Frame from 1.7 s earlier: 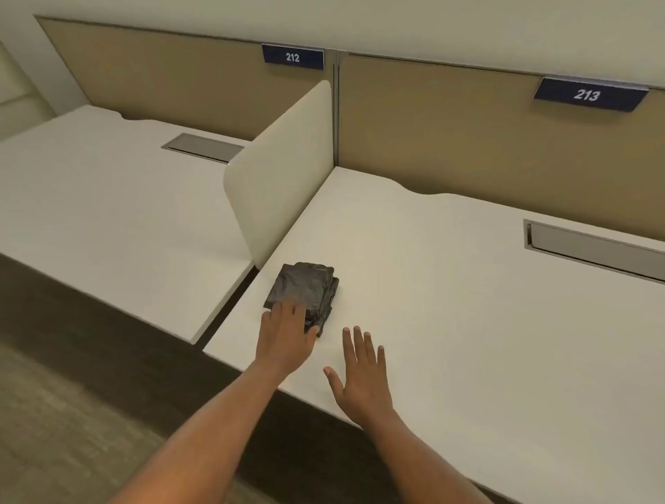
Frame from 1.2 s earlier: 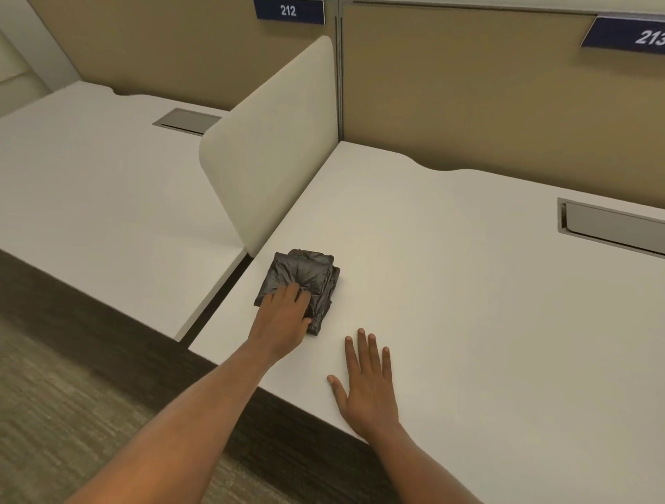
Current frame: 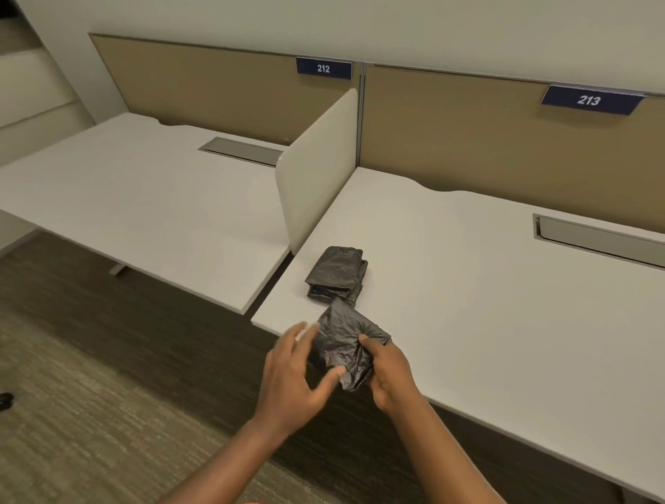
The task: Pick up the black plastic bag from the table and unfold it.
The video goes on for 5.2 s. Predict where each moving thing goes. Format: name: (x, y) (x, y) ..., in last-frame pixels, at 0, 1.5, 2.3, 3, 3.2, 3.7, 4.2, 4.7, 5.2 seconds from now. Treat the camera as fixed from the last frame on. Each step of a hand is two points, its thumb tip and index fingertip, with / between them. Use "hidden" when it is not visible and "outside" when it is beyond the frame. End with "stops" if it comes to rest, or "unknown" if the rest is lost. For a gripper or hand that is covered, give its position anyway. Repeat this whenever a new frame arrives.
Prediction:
black plastic bag: (348, 343) outside outside outside outside outside outside outside outside
left hand: (344, 369)/(318, 323) outside outside outside outside outside outside outside outside
right hand: (358, 340)/(353, 335) outside outside outside outside outside outside outside outside

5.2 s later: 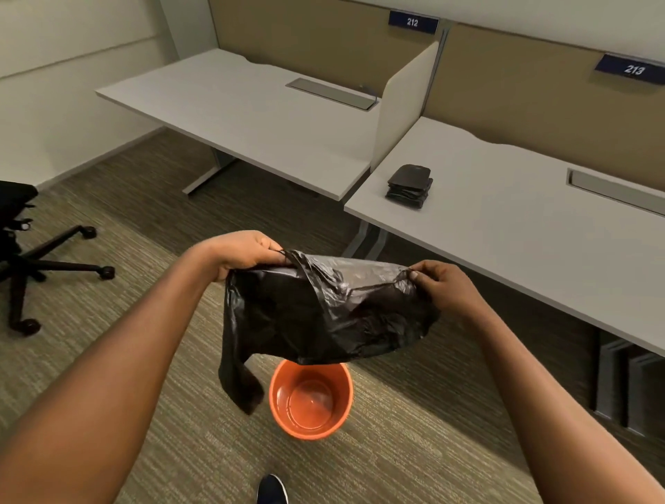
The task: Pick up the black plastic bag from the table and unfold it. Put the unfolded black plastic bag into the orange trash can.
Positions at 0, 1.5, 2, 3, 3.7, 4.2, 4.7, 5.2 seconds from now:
black plastic bag: (324, 312) (341, 315) (307, 333) (330, 355) (320, 340) (336, 199) (341, 189) (325, 379)
left hand: (291, 263)/(287, 273) (292, 250)/(294, 246) (344, 273)/(347, 276) (312, 289)/(325, 278) (300, 292)/(289, 293) (296, 268)/(298, 257) (270, 224)/(264, 200) (280, 330)/(283, 334)
right hand: (409, 271)/(403, 277) (415, 247)/(449, 236) (337, 292)/(343, 294) (367, 260)/(360, 266) (386, 278)/(379, 281) (366, 281)/(368, 259) (392, 221)/(395, 221) (385, 319)/(371, 321)

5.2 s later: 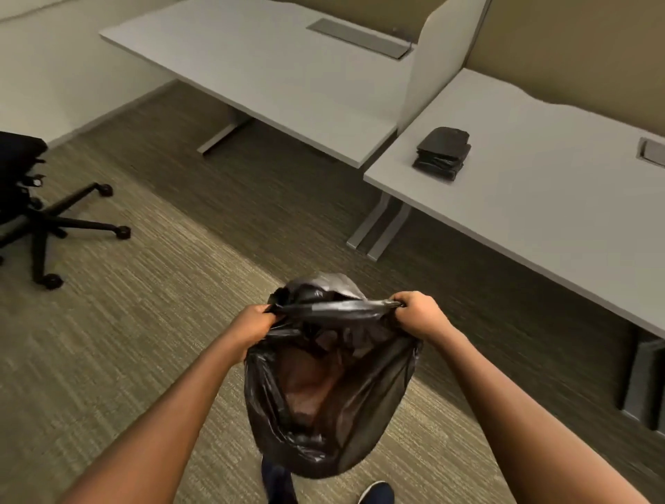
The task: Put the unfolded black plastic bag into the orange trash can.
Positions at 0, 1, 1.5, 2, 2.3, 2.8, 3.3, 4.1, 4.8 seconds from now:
black plastic bag: (327, 374) (308, 378) (319, 381) (319, 360) (319, 369) (317, 363) (317, 365) stops
orange trash can: (312, 385) (312, 385) (312, 385) (312, 385) (312, 385) (312, 385) (312, 385) (312, 385) (318, 370)
left hand: (280, 317)/(284, 321) (285, 344)/(285, 345) (289, 347)/(293, 351) (279, 323)/(279, 334) (282, 353)/(281, 358) (281, 356)/(274, 374) (291, 410)/(291, 408) (280, 411)/(282, 400) (274, 389)/(276, 387)
right hand: (400, 313)/(384, 312) (354, 350)/(348, 344) (348, 344)/(346, 342) (345, 312)/(350, 325) (346, 333)/(357, 342) (351, 351)/(354, 362) (363, 382)/(362, 381) (362, 380)/(361, 377) (351, 362)/(351, 363)

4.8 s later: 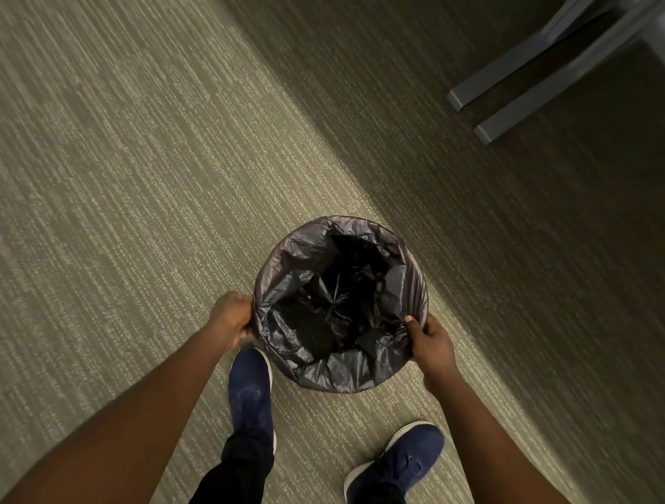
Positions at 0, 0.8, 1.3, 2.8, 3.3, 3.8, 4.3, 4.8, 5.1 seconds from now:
black plastic bag: (341, 303) (375, 230) (444, 147) outside (604, 21) outside outside outside outside
orange trash can: (341, 304) (387, 211) hidden hidden hidden hidden hidden hidden hidden
left hand: (254, 306)/(258, 303) (285, 271)/(287, 240) (215, 117)/(233, 24) unknown
right hand: (408, 313)/(405, 312) (426, 306)/(420, 302) (507, 304)/(492, 291) outside outside outside outside outside outside

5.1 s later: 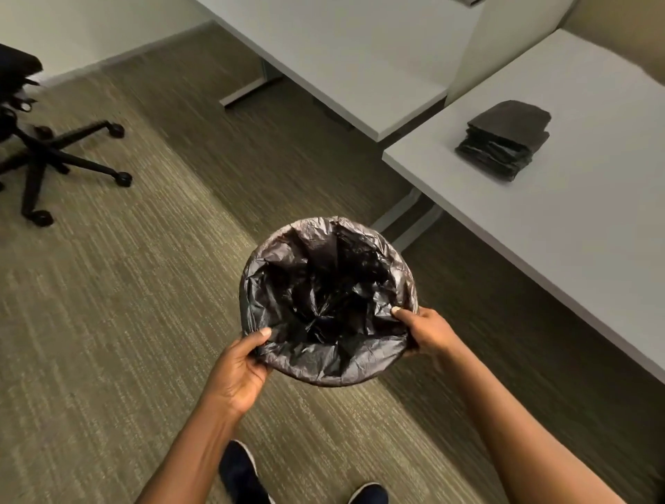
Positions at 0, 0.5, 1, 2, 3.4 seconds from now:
black plastic bag: (328, 301) (359, 276) (360, 274) (380, 278) (438, 260)
orange trash can: (328, 302) (359, 277) (360, 275) (380, 278) (435, 265)
left hand: (271, 333)/(277, 319) (319, 309)/(319, 320) (335, 297)/(333, 289) (354, 301)/(353, 289) (409, 268)/(410, 263)
right hand: (392, 309)/(390, 321) (405, 318)/(401, 323) (415, 262)/(425, 266) (418, 273)/(437, 276) (441, 292)/(436, 294)

